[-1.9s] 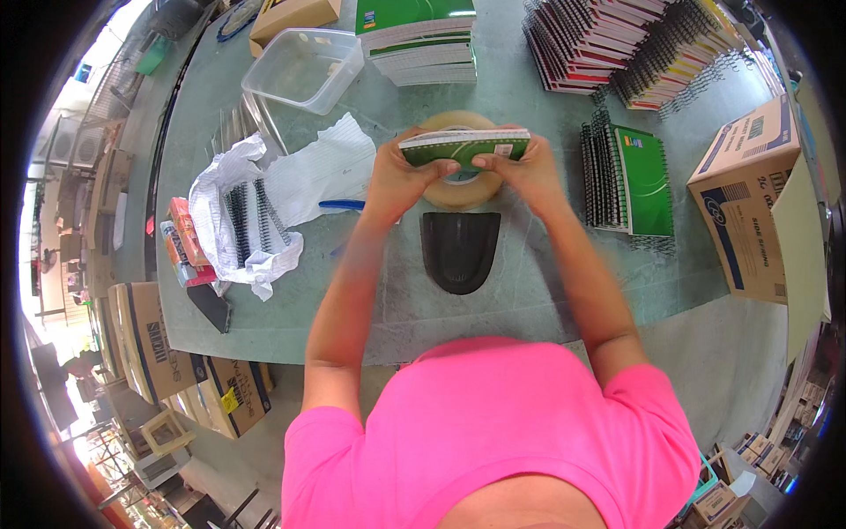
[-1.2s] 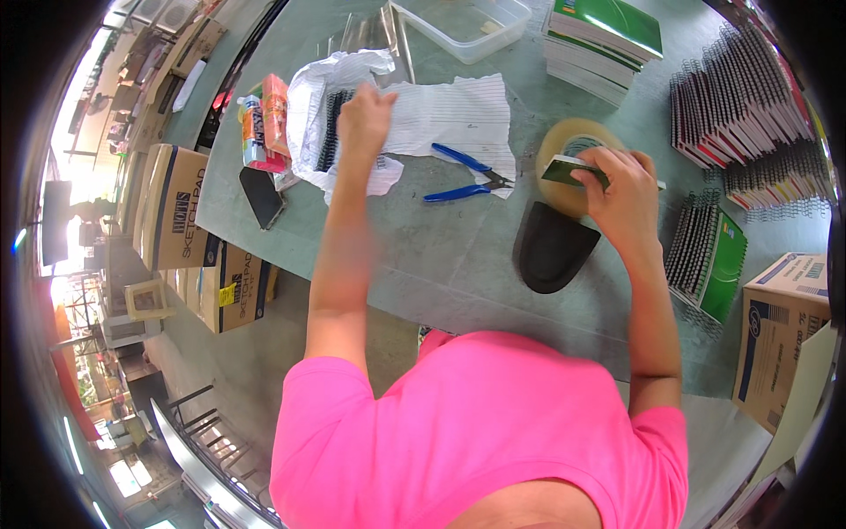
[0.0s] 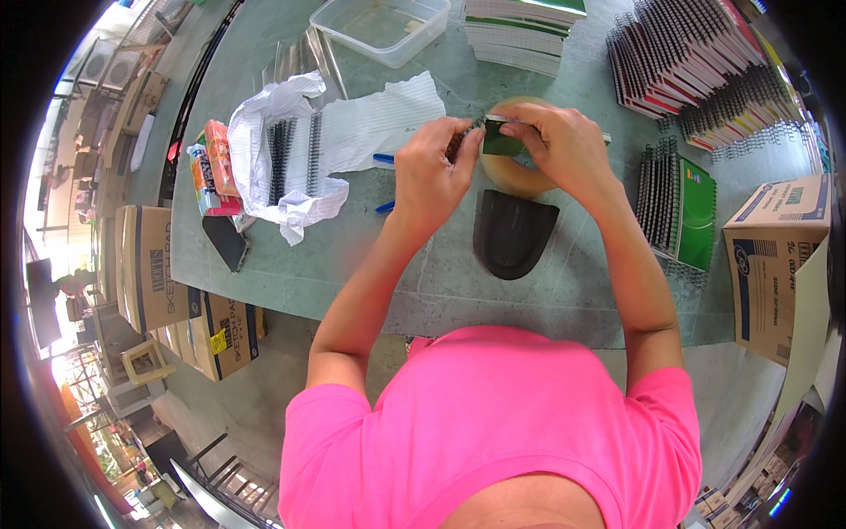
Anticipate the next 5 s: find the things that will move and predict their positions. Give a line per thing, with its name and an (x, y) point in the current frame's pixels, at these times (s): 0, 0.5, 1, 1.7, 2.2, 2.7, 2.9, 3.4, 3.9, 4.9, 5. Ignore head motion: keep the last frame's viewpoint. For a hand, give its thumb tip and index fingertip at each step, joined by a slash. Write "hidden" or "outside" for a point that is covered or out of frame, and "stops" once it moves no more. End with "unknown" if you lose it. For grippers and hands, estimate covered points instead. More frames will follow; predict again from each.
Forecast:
black spiral coil: (443, 128) (428, 133) (428, 136) (420, 130) (426, 120) (426, 120) (440, 123) (478, 135) (453, 125) (448, 127) (441, 125)
black rubber pad: (513, 233) (513, 233) (513, 233) (513, 233) (478, 178) (482, 151) (466, 116) (484, 211) stops
left hand: (477, 134)/(468, 128) (475, 129)/(466, 101) (466, 144)/(463, 143) (498, 161)/(485, 132) (458, 182)/(468, 154) (473, 164)/(490, 132) (477, 147)/(504, 119) (493, 151)/(498, 132) (491, 136)/(488, 120) (503, 143)/(501, 129) (497, 133)/(491, 127)
right hand: (508, 129)/(501, 116) (502, 134)/(498, 124) (505, 139)/(494, 124) (501, 131)/(503, 118) (551, 131)/(547, 122) (551, 143)/(548, 131) (549, 148)/(547, 137) (549, 150)/(549, 126) (547, 157)/(540, 139) stops

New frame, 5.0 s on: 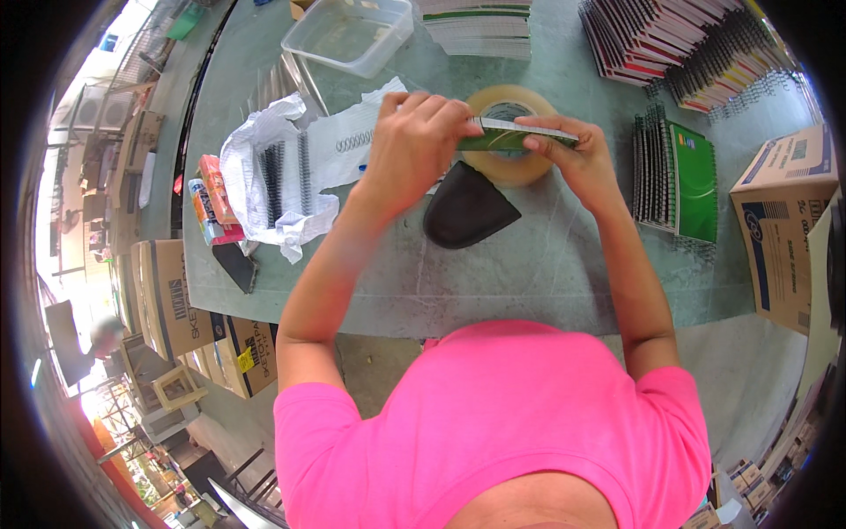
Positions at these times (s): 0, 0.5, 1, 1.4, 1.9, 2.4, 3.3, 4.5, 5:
green notebook: (506, 136) (506, 137) (506, 137) (510, 139) (511, 143) (509, 143) (505, 139) (520, 149) (521, 144)
black spiral coil: (412, 130) (410, 135) (410, 132) (419, 135) (431, 141) (428, 137) hidden (452, 134) (452, 132)
black rubber pad: (468, 208) (468, 208) (476, 212) (421, 128) (478, 196) (478, 196) (428, 145) (496, 215) (496, 215)
left hand: (469, 129)/(462, 123) (471, 136)/(464, 125) (473, 206)/(457, 172) (413, 139)/(424, 93) (487, 142)/(484, 120) (476, 142)/(469, 127) (423, 158)/(420, 101) (515, 185)/(514, 153) (512, 138)/(504, 124)
right hand: (524, 144)/(515, 127) (524, 147)/(514, 129) (523, 144)/(515, 126) (523, 144)/(516, 129) (525, 148)/(517, 132) (524, 149)/(517, 132) (522, 130)/(514, 129) (522, 160)/(526, 145) (533, 139)/(524, 136)

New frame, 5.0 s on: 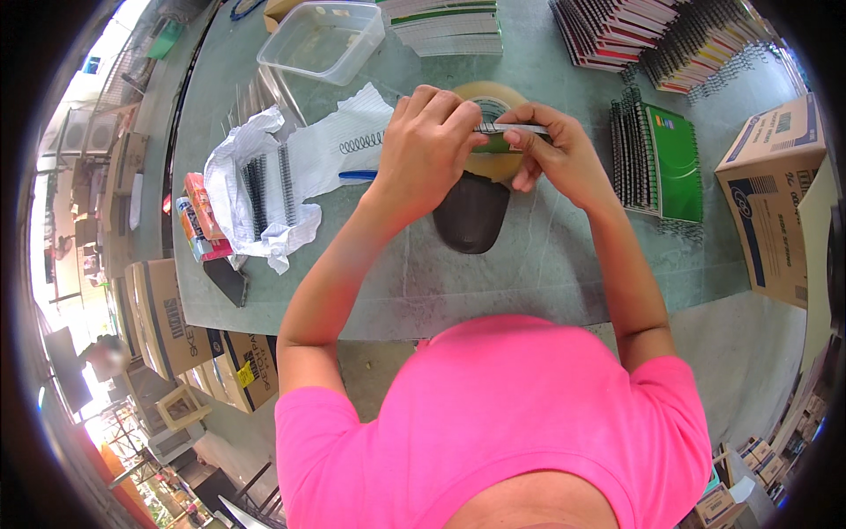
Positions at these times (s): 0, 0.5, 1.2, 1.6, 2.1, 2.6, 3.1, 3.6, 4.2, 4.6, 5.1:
green notebook: (493, 139) (490, 139) (492, 131) (485, 134) (474, 145) (483, 131) (474, 131) (508, 133) (504, 134) (508, 135) (512, 137)
black spiral coil: (423, 134) (417, 133) (418, 134) (418, 124) (419, 155) (471, 129) (417, 129) (421, 140) (431, 144) stops
black rubber pad: (471, 213) (471, 213) (471, 213) (471, 213) (477, 213) (403, 154) (458, 181) (469, 147) (510, 231) stops
left hand: (483, 134)/(474, 121) (477, 132)/(477, 115) (479, 129)/(476, 114) (463, 136)/(456, 119) (475, 207)/(450, 179) (399, 154)/(383, 106) (432, 164)/(447, 128) (448, 147)/(465, 113) (495, 172)/(485, 138) (494, 138)/(495, 119) (492, 134)/(491, 120)
right hand: (504, 133)/(496, 131) (504, 128)/(491, 128) (491, 134)/(488, 121) (497, 129)/(494, 114) (490, 143)/(480, 116) (482, 139)/(475, 120) (503, 121)/(490, 121) (517, 108)/(496, 123) (503, 143)/(496, 125) (512, 138)/(502, 122) (509, 140)/(501, 122)

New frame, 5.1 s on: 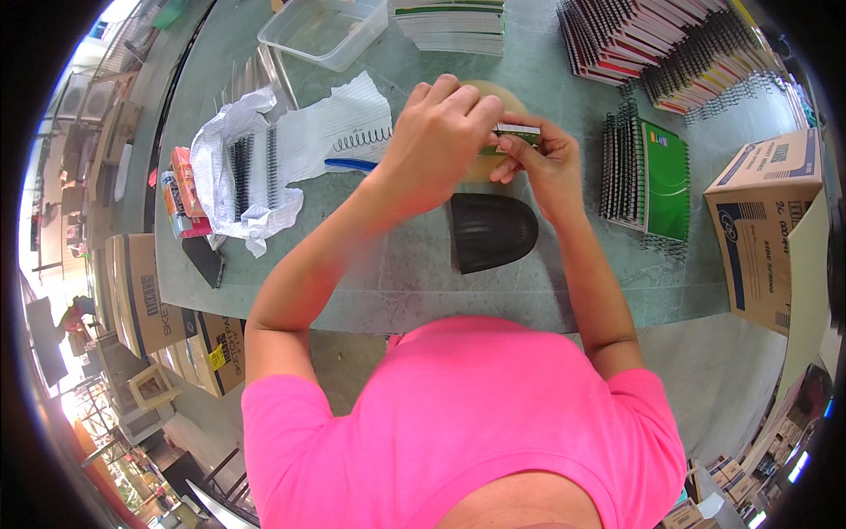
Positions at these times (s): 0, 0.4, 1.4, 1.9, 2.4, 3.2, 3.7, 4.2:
green notebook: (502, 138) (490, 134) (487, 139) (501, 145) (465, 139) (665, 171) (664, 168) (660, 176)
black spiral coil: (420, 131) (421, 127) (449, 109) (458, 118) (453, 128) (635, 163) (632, 160) (634, 171)
green notebook: outside outside outside outside outside outside outside (521, 15)
left hand: (482, 132)/(483, 118) (450, 139)/(466, 113) (474, 130)/(476, 105) (509, 143)/(506, 112) (513, 151)/(525, 137) (487, 156)/(499, 114) (481, 34)/(488, 1) (450, 42)/(459, 26)
right hand: (499, 140)/(493, 122) (486, 133)/(488, 120) (506, 133)/(497, 114) (518, 148)/(513, 138) (515, 158)/(513, 144) (629, 201)/(661, 167) (616, 206)/(646, 171) (619, 172)/(668, 123)

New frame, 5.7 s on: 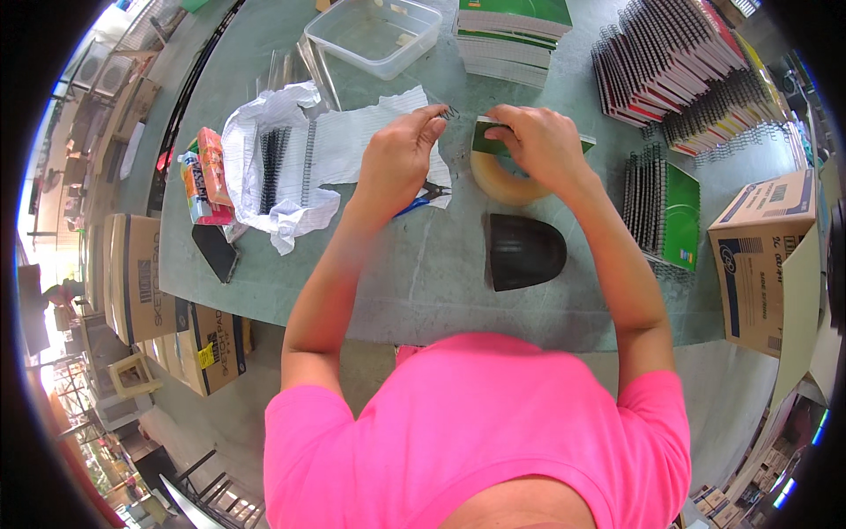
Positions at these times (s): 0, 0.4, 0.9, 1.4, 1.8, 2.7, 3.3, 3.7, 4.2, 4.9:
black rubber pad: (525, 251) (525, 251) (525, 251) (525, 251) (483, 180) (457, 122) (516, 159) (542, 154) (505, 251) (505, 251)
green notebook: (518, 138) (511, 140) (512, 137) (511, 137) (524, 142) (524, 152) (544, 155) (563, 157) (537, 164) (537, 167)
black spiral coil: (430, 116) (431, 136) (426, 122) (417, 110) (426, 125) (450, 122) (467, 121) (484, 125) (502, 133) (505, 142)
left hand: (442, 131)/(444, 106) (462, 137)/(454, 123) (453, 133)/(449, 116) (497, 195)/(497, 182) (472, 188)/(474, 152) (477, 155)/(492, 131) (500, 136)/(509, 112) (527, 141)/(540, 117) (532, 159)/(537, 133) (553, 164)/(557, 142)
right hand: (496, 132)/(490, 120) (489, 134)/(484, 126) (487, 134)/(483, 123) (477, 129)/(481, 111) (532, 141)/(529, 133) (535, 149)/(530, 143) (543, 164)/(535, 144) (543, 164)/(532, 141) (546, 163)/(535, 140) (549, 176)/(551, 166)

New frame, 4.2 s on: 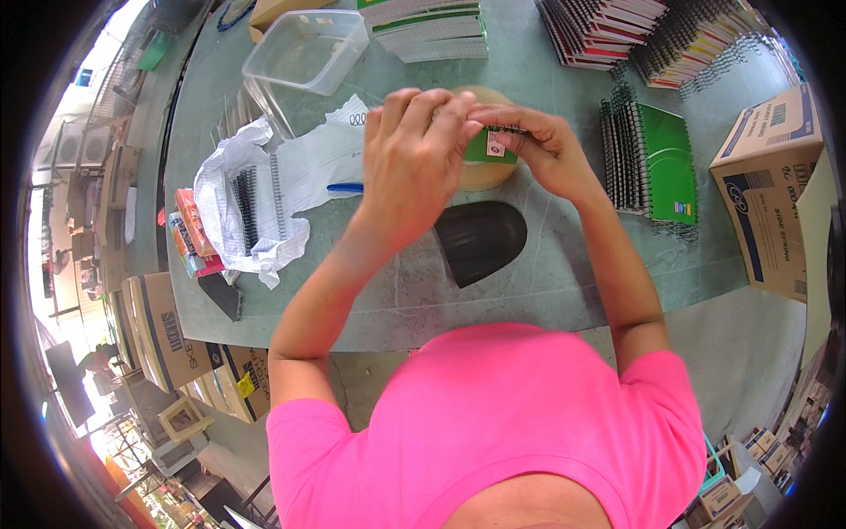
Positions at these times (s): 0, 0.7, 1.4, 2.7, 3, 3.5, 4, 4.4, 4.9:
green notebook: (481, 143) (490, 143) (449, 136) (659, 153) (673, 160) stops
black spiral coil: (434, 122) (442, 129) (438, 123) (632, 148) (646, 159) stops
green notebook: outside outside outside outside outside (527, 92) (459, 115) (461, 118) (457, 122)
black spiral coil: hidden hidden hidden hidden hidden hidden (264, 162) (383, 133) (377, 128)
left hand: (473, 141)/(468, 112) (500, 138)/(497, 113) (508, 146)/(519, 136) (505, 161)/(508, 138) (410, 10)/outside (460, 134)/(467, 118) (301, 145)/(297, 143) (411, 128)/(403, 123) (395, 134)/(386, 121)
right hand: (493, 139)/(476, 117) (505, 149)/(507, 137) (508, 153)/(513, 144) (685, 153)/(688, 136) (697, 155)/(710, 127) (543, 77)/(532, 62) (447, 117)/(461, 107) (437, 113)/(435, 104) (431, 123)/(432, 111)

